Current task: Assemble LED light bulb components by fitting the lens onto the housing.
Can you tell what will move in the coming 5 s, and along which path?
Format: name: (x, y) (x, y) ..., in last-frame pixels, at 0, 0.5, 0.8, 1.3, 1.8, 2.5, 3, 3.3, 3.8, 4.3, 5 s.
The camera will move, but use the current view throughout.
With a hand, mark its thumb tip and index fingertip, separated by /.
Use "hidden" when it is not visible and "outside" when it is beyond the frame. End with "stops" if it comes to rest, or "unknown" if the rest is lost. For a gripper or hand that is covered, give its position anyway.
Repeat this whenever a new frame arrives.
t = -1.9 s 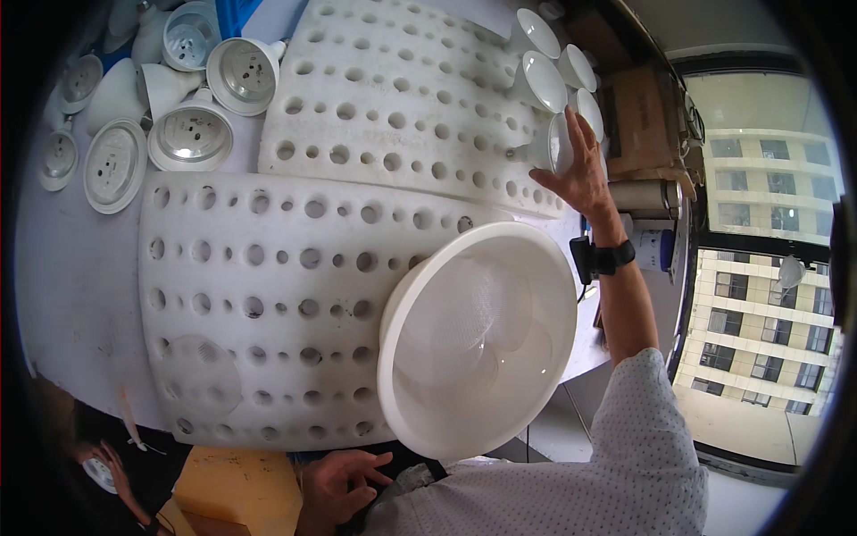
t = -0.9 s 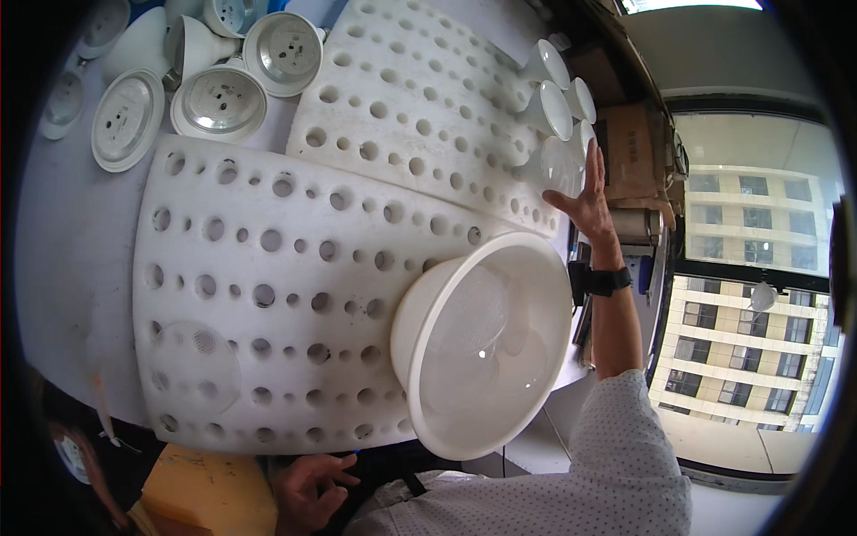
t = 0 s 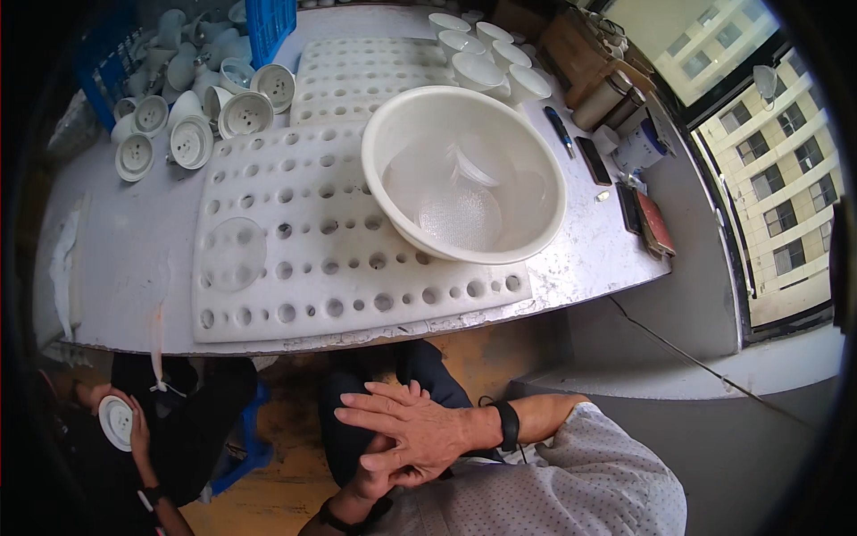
left hand: (385, 456)/(409, 397) outside/(437, 518) (388, 510)/(390, 502) (386, 506)/(387, 500) (381, 498)/(379, 491) outside/(315, 535) outside outside (342, 503)/(357, 464) (406, 518)/(411, 486) (372, 479)/(342, 460)
right hand: (389, 481)/(355, 466) (400, 466)/(372, 441) outside unknown

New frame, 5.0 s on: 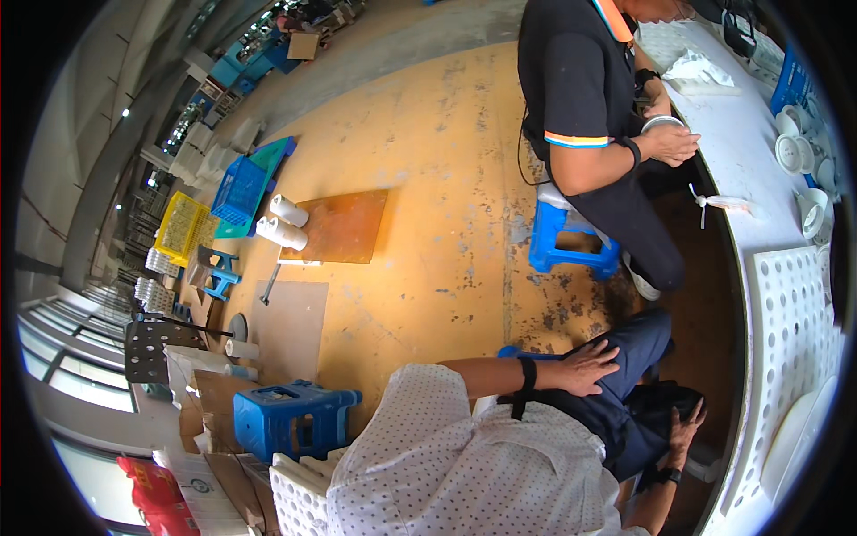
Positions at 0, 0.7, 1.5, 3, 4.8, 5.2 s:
left hand: (593, 393)/(615, 367) (600, 393)/(622, 363) (598, 391)/(620, 360) (590, 384)/(613, 354) (708, 406)/(723, 385) (693, 390)/(709, 385)
right hand: (675, 409)/(702, 395) (663, 422)/(696, 413) unknown

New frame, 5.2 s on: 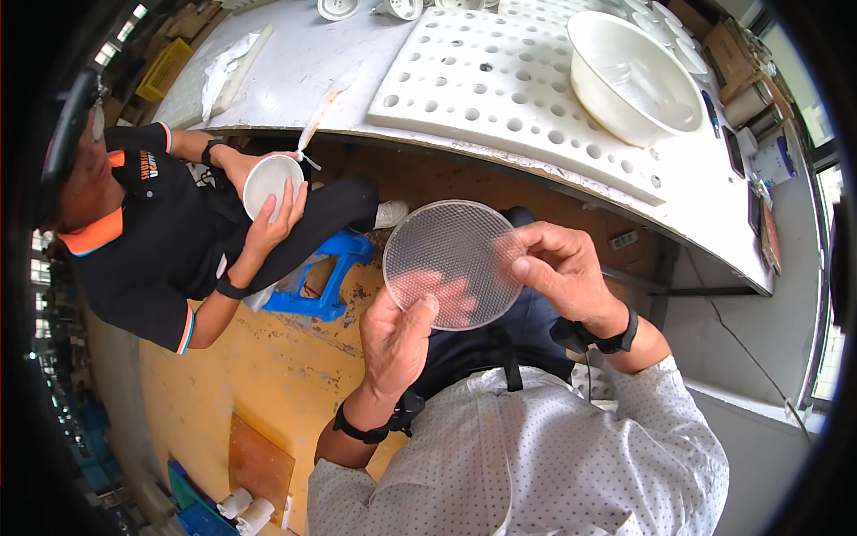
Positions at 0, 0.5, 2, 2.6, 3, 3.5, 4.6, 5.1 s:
clear round textured lens: (454, 265) (493, 292) (680, 372) (592, 314) (597, 282) (602, 243) (574, 241) (498, 254)
left hand: (432, 303)/(440, 273) (451, 329)/(469, 286) (466, 359)/(465, 346) (446, 338)/(455, 327) (461, 342)/(467, 334) (460, 352)/(462, 347) (460, 349)/(440, 316) (487, 293)/(485, 272)
right hand: (518, 262)/(500, 244) (562, 391)/(488, 169) (737, 370)/(624, 364) (692, 319)/(527, 233) (684, 448)/(548, 394) (685, 312)/(591, 154) (658, 256)/(509, 195) (540, 283)/(493, 205)

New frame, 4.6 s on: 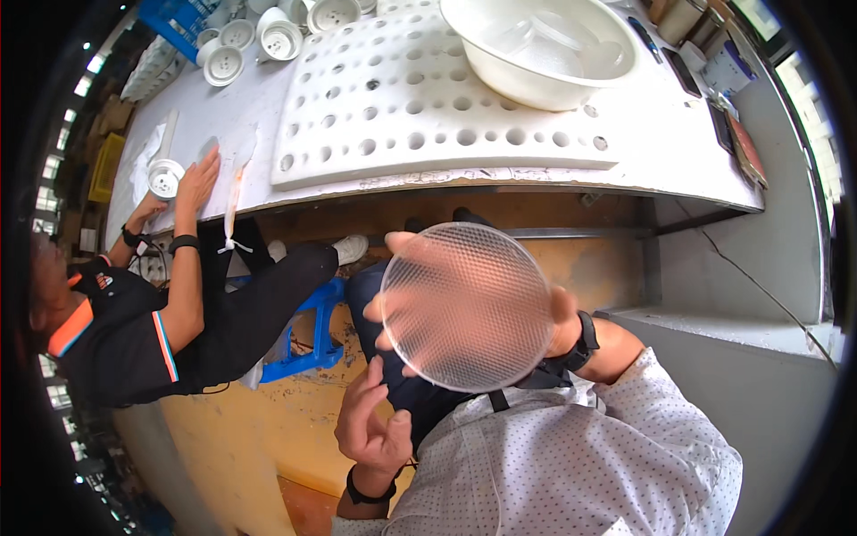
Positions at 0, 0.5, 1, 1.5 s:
clear round textured lens: (466, 307) (419, 308) (386, 307) (386, 308)
left hand: (411, 409)/(382, 383) (424, 345)/(414, 327) (358, 340)/(365, 319) (359, 333)/(366, 313)
right hand: (583, 299)/(390, 261) (458, 342)/(404, 250) (440, 301)/(411, 271) (443, 308)/(414, 294)

